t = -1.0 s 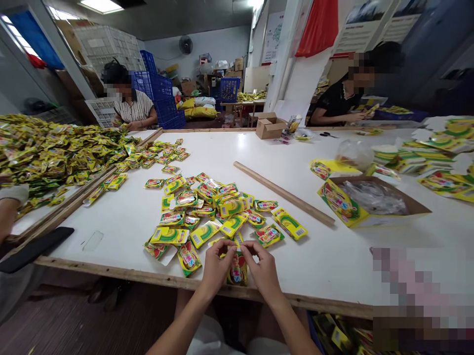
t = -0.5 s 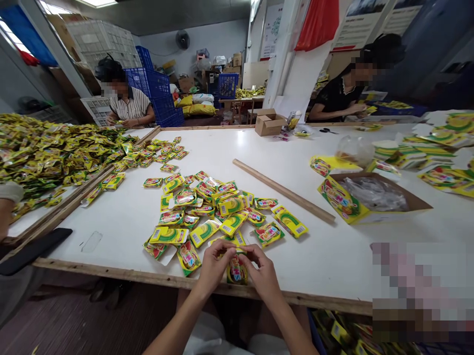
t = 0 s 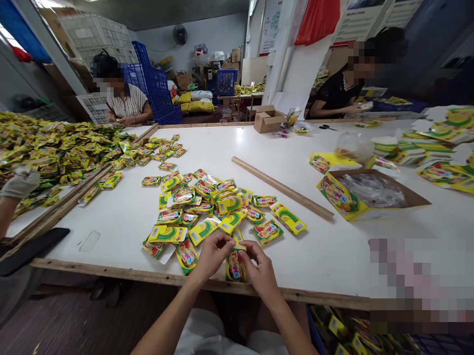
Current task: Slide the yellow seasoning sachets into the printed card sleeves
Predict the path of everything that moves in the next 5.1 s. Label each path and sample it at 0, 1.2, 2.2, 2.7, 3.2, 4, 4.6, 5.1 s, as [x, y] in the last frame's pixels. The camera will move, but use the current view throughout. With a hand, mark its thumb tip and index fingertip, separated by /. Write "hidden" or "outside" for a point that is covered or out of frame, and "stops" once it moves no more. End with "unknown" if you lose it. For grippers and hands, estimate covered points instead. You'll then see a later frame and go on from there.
yellow sachet in printed card sleeve: [235, 238] [234, 249] [242, 266] [241, 266] [241, 265] [242, 266] [242, 265] [251, 270]
left hand: [236, 241]/[236, 246] [227, 254]/[228, 241] [241, 257]/[244, 246] [242, 254]/[242, 246] [241, 246]/[243, 245] [242, 253]/[243, 248] [239, 252]/[243, 248] [247, 253]/[252, 252]
right hand: [240, 251]/[240, 245] [309, 295]/[307, 285] [248, 253]/[248, 251] [248, 253]/[246, 248] [247, 247]/[247, 247] [250, 251]/[248, 248] [250, 252]/[247, 248] [262, 260]/[258, 256]

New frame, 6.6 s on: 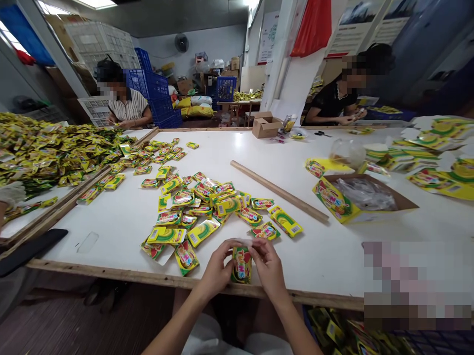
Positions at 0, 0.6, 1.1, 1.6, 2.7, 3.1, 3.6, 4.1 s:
yellow sachet in printed card sleeve: [204, 231] [204, 231] [204, 231] [222, 247] [234, 266] [233, 265] [234, 269] hidden
left hand: [237, 261]/[243, 247] [239, 245]/[239, 246] [236, 248]/[238, 244] [223, 237]/[220, 232] [230, 250]/[233, 248] [232, 246]/[234, 245] [232, 257]/[238, 253] [257, 254]/[259, 246]
right hand: [251, 247]/[249, 242] [245, 244]/[244, 246] [256, 254]/[253, 254] [309, 286]/[308, 282] [240, 251]/[237, 249] [239, 245]/[237, 246] [240, 257]/[236, 255] [357, 304]/[350, 296]

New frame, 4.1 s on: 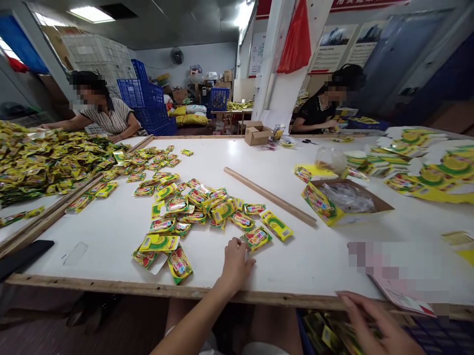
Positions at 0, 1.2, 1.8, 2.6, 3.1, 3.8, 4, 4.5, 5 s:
yellow sachet in printed card sleeve: [256, 239] [253, 248] [231, 269] [228, 269] [229, 270] [331, 319] hidden hidden hidden
yellow sachet in printed card sleeve: [276, 225] [276, 225] [276, 225] [276, 225] [276, 225] [276, 225] [276, 225] [262, 245] [226, 269]
left hand: [249, 259]/[251, 251] [242, 260]/[238, 248] [228, 256]/[229, 251] [227, 251]/[227, 249] [226, 250]/[228, 251] [224, 259]/[225, 250] [227, 261]/[229, 256] [227, 258]/[225, 248] [226, 258]/[224, 248]
right hand: [340, 302]/[335, 295] [248, 252]/[256, 247] [237, 255]/[234, 255] [234, 250]/[233, 252] [234, 250]/[233, 253] [314, 283]/[313, 283] [310, 262]/[310, 252] [259, 242]/[260, 237] [236, 254]/[233, 249]

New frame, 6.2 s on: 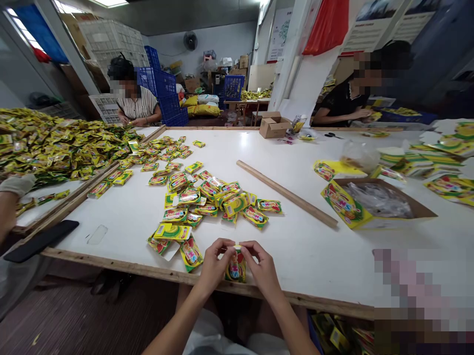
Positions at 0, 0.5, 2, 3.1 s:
yellow sachet in printed card sleeve: [256, 216] [256, 216] [238, 254] [247, 266]
left hand: [235, 247]/[235, 245] [235, 245]/[237, 246] [234, 249]/[225, 234] [245, 250]/[247, 248]
right hand: [241, 247]/[239, 246] [242, 247]/[241, 249] [237, 268]/[244, 248] [251, 250]/[248, 248]

